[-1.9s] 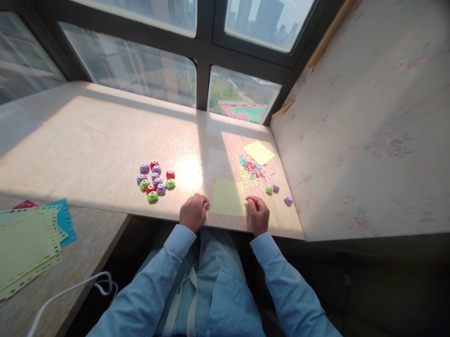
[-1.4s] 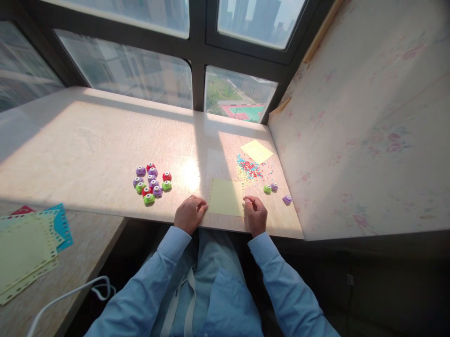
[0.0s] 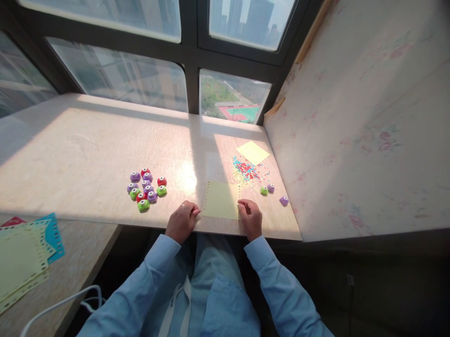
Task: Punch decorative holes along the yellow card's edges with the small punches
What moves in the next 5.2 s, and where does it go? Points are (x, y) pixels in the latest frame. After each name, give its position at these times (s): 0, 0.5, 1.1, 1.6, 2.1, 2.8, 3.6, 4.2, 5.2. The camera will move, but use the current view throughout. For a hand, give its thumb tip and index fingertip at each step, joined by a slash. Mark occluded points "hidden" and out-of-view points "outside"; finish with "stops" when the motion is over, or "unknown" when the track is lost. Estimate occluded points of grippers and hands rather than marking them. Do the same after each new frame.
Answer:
small green craft punch: (264, 191) (264, 191) (264, 191) (264, 191) (264, 191) (263, 191) (251, 210) (246, 209) (241, 216)
left hand: (196, 209)/(196, 213) (207, 196)/(201, 198) (237, 178)/(232, 181) (234, 174)/(233, 171) (226, 208)/(224, 193) (226, 207)/(223, 195) (236, 215)/(234, 204) (237, 215)/(235, 206) (231, 211)/(235, 206)
right hand: (241, 205)/(238, 203) (242, 205)/(238, 203) (243, 206)/(237, 203) (243, 205)/(238, 203) (246, 203)/(243, 202) (264, 196)/(264, 189) (255, 212)/(251, 206) (249, 209)/(244, 207) (245, 219)/(242, 214)

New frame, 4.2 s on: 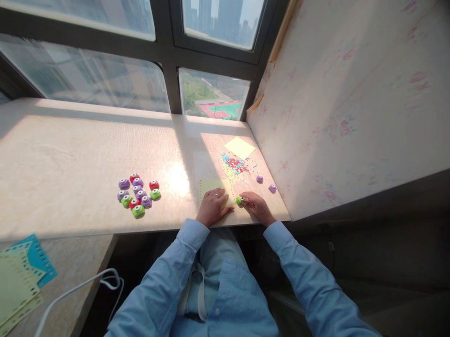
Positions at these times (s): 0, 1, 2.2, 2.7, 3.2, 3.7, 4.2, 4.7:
right hand: (243, 200)/(238, 199) (240, 210)/(237, 206) (240, 209)/(237, 205) (241, 208)/(241, 206) (236, 201)/(242, 203) (234, 203)/(242, 204) (234, 202)/(242, 203) (236, 206)/(242, 204)

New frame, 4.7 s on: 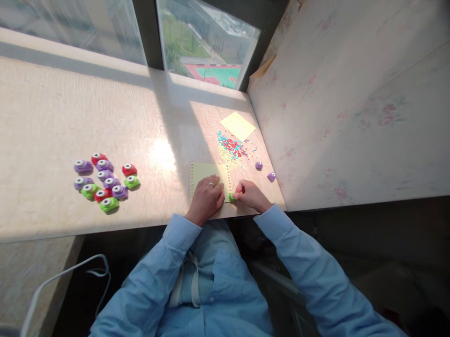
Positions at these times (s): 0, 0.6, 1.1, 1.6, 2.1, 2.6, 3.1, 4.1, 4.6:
small green craft punch: (232, 197) (232, 195) (237, 190) (242, 185) (245, 186) (220, 209) (209, 219) (185, 198) (187, 198)
left hand: (222, 192)/(225, 191) (222, 192)/(223, 192) (223, 191)/(223, 191) (222, 192)/(223, 191) (217, 189)/(224, 186) (219, 226)/(220, 212) (215, 231)/(208, 216) (179, 201)/(184, 191) (181, 201)/(185, 190)
right hand: (232, 195)/(239, 194) (232, 196)/(237, 191) (237, 193)/(236, 186) (243, 186)/(245, 180) (244, 187)/(245, 185) (219, 212)/(223, 208) (219, 228)/(214, 220) (236, 203)/(241, 193) (235, 192)/(235, 190)

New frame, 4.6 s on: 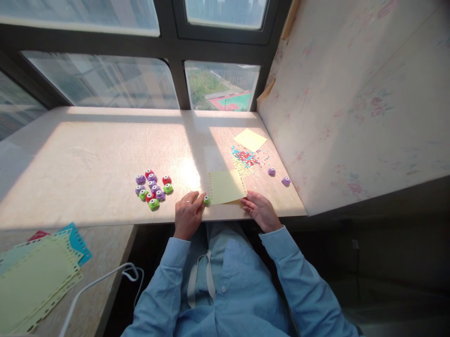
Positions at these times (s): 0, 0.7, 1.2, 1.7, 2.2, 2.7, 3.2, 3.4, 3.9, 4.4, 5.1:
pale yellow card with punched edges: (227, 186) (225, 182) (223, 183) (220, 187) stops
left hand: (202, 203)/(205, 195) (201, 203)/(205, 193) (201, 203)/(204, 193) (203, 202)/(205, 194) (203, 198)/(203, 191) (205, 202)/(206, 199) (205, 208)/(205, 202) (206, 210)/(205, 204) (206, 207)/(206, 204) (207, 208)/(207, 203) (201, 201)/(199, 196)
right hand: (246, 194)/(247, 193) (240, 188)/(242, 190) (239, 189)/(241, 191) (235, 189)/(239, 194) (229, 197)/(228, 190) (223, 201)/(220, 194) stops

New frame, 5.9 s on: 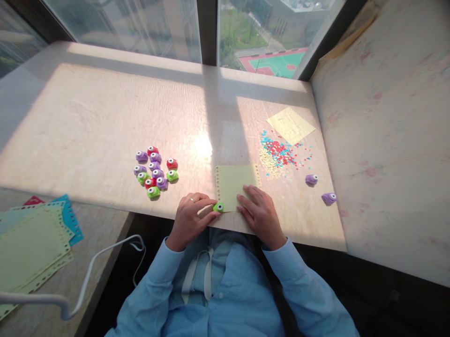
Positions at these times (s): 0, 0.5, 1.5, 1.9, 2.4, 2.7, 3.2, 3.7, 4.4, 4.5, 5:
small green craft punch: (218, 207) (218, 208) (219, 212) (218, 211) (218, 211) (214, 206) (213, 202) (173, 193) (168, 187) stops
left hand: (219, 211)/(216, 204) (205, 197)/(202, 196) (232, 206)/(203, 208) (226, 202)/(211, 209) (228, 202)/(209, 207) (222, 194)/(205, 201) (214, 203)/(209, 197) (179, 194)/(174, 187) (210, 202)/(210, 194) (216, 204)/(215, 200) (215, 202)/(214, 204)
right hand: (240, 206)/(236, 198) (251, 203)/(247, 194) (275, 195)/(265, 192) (272, 195)/(262, 195) (261, 197)/(254, 195) (257, 198)/(251, 194) (261, 197)/(254, 194) (265, 197)/(258, 194) (272, 196)/(266, 192) stops

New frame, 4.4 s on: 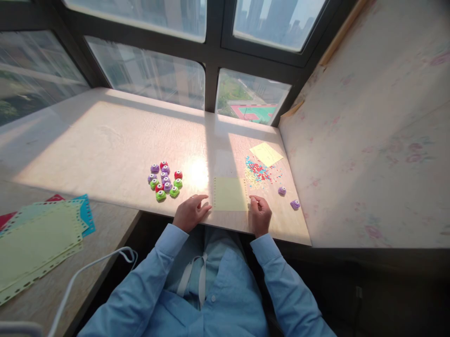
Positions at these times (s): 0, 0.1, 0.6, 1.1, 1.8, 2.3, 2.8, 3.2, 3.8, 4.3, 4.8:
small purple craft punch: (282, 191) (282, 191) (282, 191) (282, 191) (282, 191) (282, 191) (282, 191) (282, 191) (282, 191) (277, 191) (251, 202)
left hand: (207, 205)/(206, 199) (211, 207)/(210, 205) (211, 206)/(209, 208) (209, 208)/(209, 208) (212, 204)/(210, 207) (228, 188)/(229, 189) (256, 178)/(254, 181) (257, 178)/(260, 177) (245, 200)/(244, 191) (242, 213)/(242, 192) (242, 212)/(243, 194)
right hand: (254, 199)/(250, 198) (253, 199)/(249, 198) (252, 199)/(248, 199) (252, 199)/(248, 199) (256, 200)/(252, 198) (268, 212)/(264, 212) (265, 217)/(260, 216) (264, 218)/(260, 217) (285, 195)/(286, 188) (278, 194)/(275, 190) (252, 204)/(246, 200)

